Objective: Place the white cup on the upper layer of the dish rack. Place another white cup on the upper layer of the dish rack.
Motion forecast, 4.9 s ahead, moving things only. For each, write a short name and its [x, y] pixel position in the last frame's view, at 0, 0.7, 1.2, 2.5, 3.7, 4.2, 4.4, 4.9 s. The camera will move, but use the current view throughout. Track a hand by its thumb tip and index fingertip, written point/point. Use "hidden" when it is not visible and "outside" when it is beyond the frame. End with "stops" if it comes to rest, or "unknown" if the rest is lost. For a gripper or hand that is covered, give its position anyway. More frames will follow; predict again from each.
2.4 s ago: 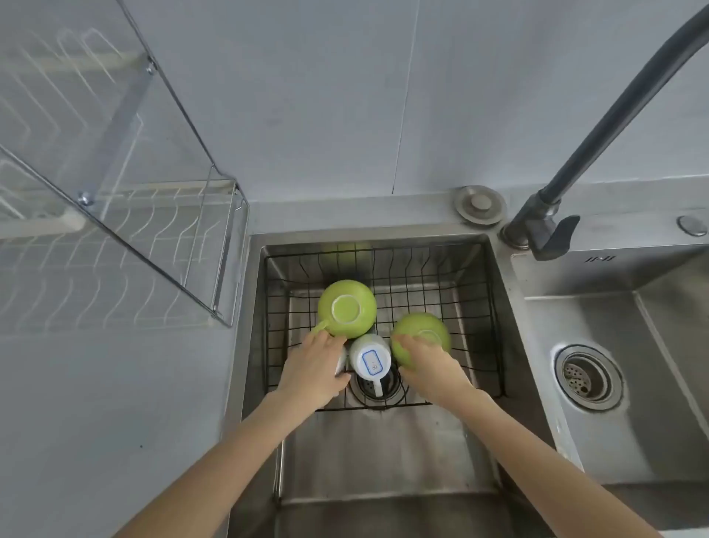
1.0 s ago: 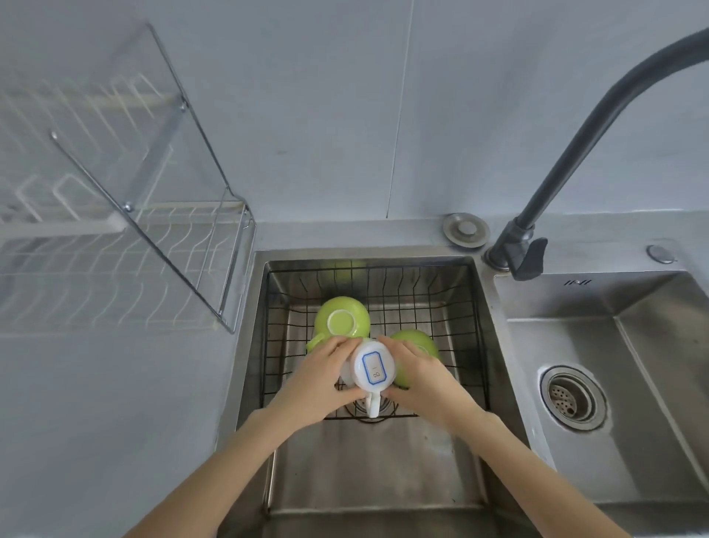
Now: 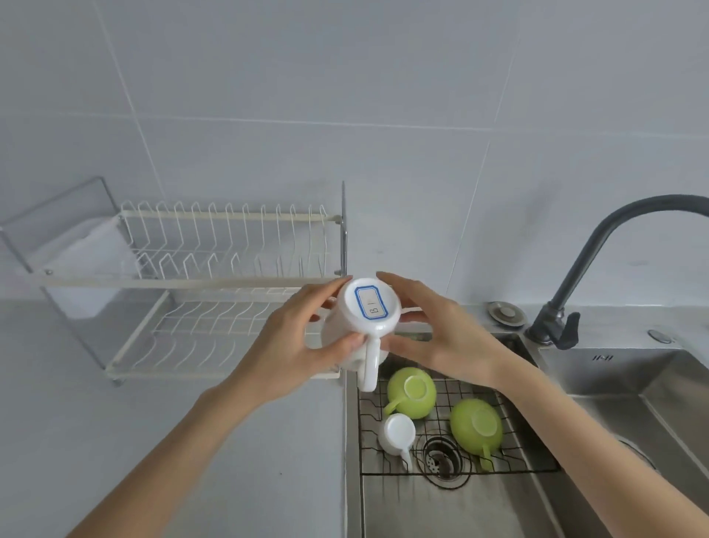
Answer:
white mug with blue label: [363, 319] [284, 203] [290, 242] hidden [295, 249] stops
left hand: [361, 340]/[359, 279] [275, 207]/[279, 167] [285, 241]/[289, 219] [366, 224]/[363, 178] [412, 421]/[405, 381] [395, 434]/[390, 400] [392, 440]/[389, 407] [403, 436]/[399, 402]
right hand: [374, 341]/[369, 275] [289, 213]/[289, 162] [293, 244]/[293, 219] [398, 237]/[391, 186] [442, 404]/[428, 368] [422, 438]/[409, 407] [412, 443]/[401, 411] [414, 439]/[407, 407]

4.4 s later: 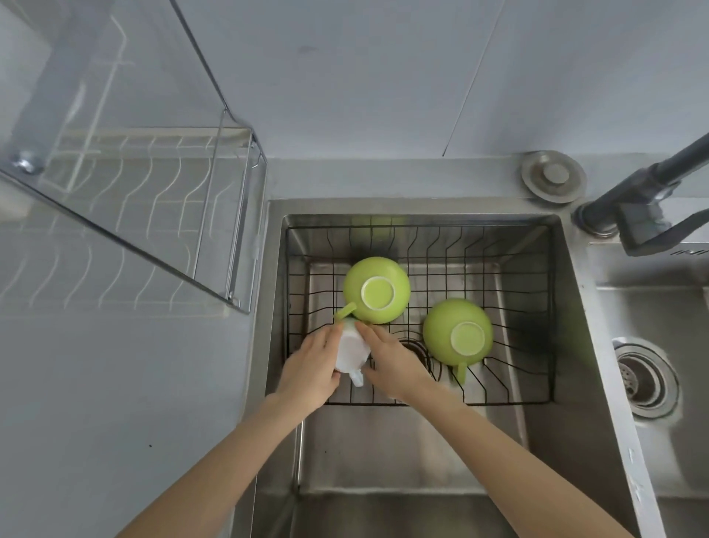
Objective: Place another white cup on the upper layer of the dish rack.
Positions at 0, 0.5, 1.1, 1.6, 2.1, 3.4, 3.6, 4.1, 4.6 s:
plain white mug: [351, 349] [354, 350] [358, 372] [173, 453] outside outside outside outside outside
left hand: [336, 364]/[339, 318] [348, 366]/[350, 319] [342, 436]/[332, 334] outside/[4, 514] unknown
right hand: [363, 366]/[358, 320] [364, 368]/[362, 322] [361, 435]/[365, 349] outside/[118, 460] unknown

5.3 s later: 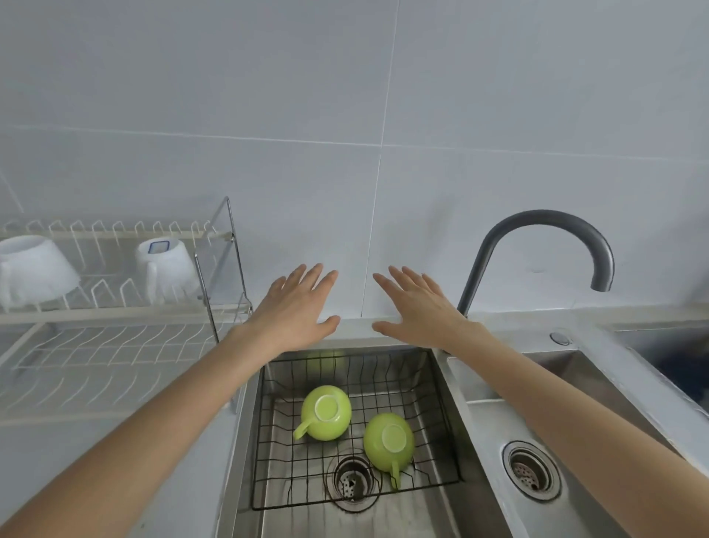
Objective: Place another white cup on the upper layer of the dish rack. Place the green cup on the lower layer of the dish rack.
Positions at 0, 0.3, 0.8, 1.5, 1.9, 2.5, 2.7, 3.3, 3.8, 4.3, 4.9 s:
round green cup with handle: [389, 441] [389, 441] [389, 441] [389, 442] [386, 438] [368, 434] [338, 441] [202, 454] [150, 414] [175, 365] [183, 364]
left hand: [342, 313]/[337, 265] [371, 361]/[360, 320] [388, 424]/[371, 401] [387, 438]/[371, 430] [383, 433]/[366, 427] [359, 462]/[340, 417] [338, 478]/[310, 417] [189, 500]/[163, 422] [132, 454]/[120, 381] [160, 392]/[153, 344] [169, 387]/[167, 339]
right hand: [373, 321]/[374, 269] [388, 367]/[392, 323] [402, 423]/[405, 397] [396, 435]/[405, 416] [393, 427]/[404, 410] [373, 421]/[388, 402] [343, 427]/[362, 406] [173, 479]/[235, 409] [119, 430]/[184, 372] [152, 370]/[196, 334] [165, 366]/[211, 336]

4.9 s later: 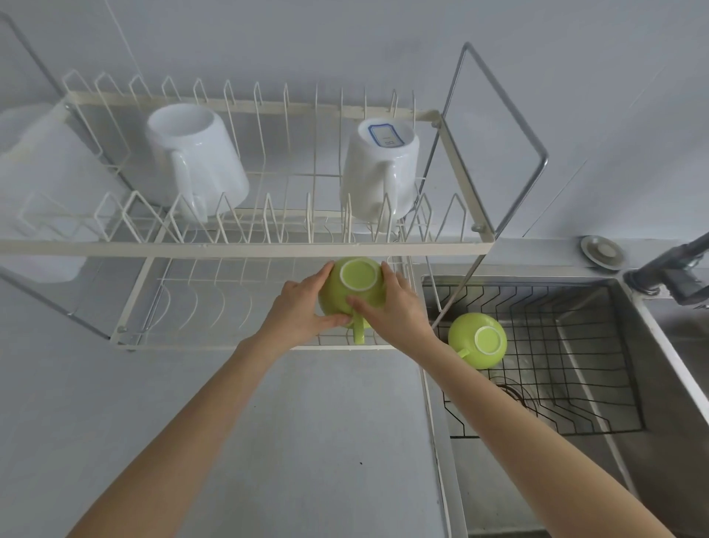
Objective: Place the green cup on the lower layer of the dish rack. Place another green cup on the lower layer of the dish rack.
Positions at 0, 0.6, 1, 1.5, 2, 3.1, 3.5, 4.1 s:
round green cup with handle: [477, 341] [477, 341] [477, 341] [477, 341] [477, 341] [490, 348] [519, 368] [476, 410]
left hand: [352, 320]/[331, 258] [367, 385]/[355, 328] [473, 423]/[458, 365] [535, 397]/[511, 349] [513, 354]/[492, 326] [493, 340]/[470, 320] [520, 376]/[492, 337] [464, 449]/[434, 362]
right hand: [347, 295]/[383, 258] [396, 384]/[412, 324] [501, 423]/[508, 361] [548, 400]/[546, 350] [521, 372]/[521, 342] [507, 347]/[508, 341] [538, 356]/[532, 349] [483, 417]/[495, 367]

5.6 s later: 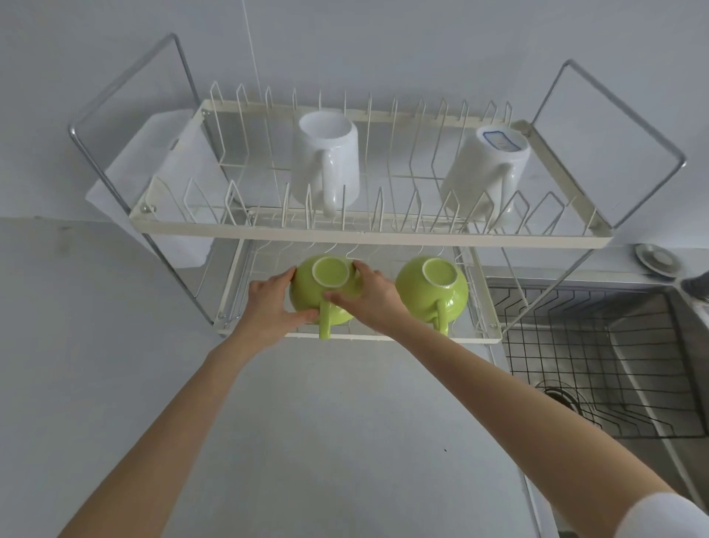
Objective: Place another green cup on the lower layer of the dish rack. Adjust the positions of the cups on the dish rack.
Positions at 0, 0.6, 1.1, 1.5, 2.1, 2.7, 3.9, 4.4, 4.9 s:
plain white mug: [326, 160] [326, 160] [326, 160] [326, 160] [326, 160] [326, 160] [326, 160] [331, 168] [364, 170]
round green cup with handle: [327, 289] [328, 285] [335, 285] [368, 287] [370, 288] [366, 292] stops
left hand: [319, 311]/[297, 265] [310, 308]/[292, 263] [345, 298]/[314, 245] [376, 303]/[352, 251] [379, 307]/[350, 249] [401, 335]/[387, 272] [361, 129]/[347, 82] [349, 132]/[339, 107] [397, 140]/[378, 111]
right hand: [324, 293]/[352, 259] [339, 288]/[356, 253] [416, 299]/[435, 253] [421, 302]/[437, 253] [426, 307]/[444, 258] [466, 355]/[479, 280] [497, 154]/[503, 95] [478, 162]/[482, 119] [477, 165]/[481, 118]

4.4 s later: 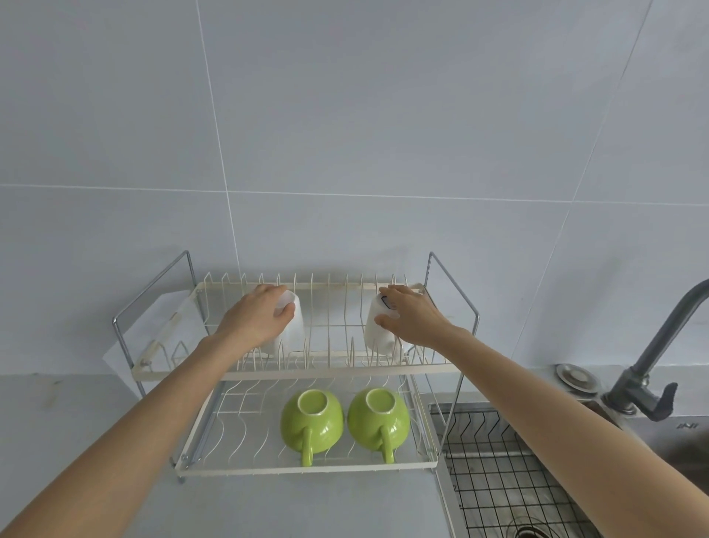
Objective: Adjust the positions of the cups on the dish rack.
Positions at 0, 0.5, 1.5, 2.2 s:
plain white mug: [284, 323] [308, 323] [339, 323] [333, 325]
left hand: [290, 303]/[287, 286] [323, 305]/[313, 286] [354, 306]/[342, 285] [349, 309]/[339, 286]

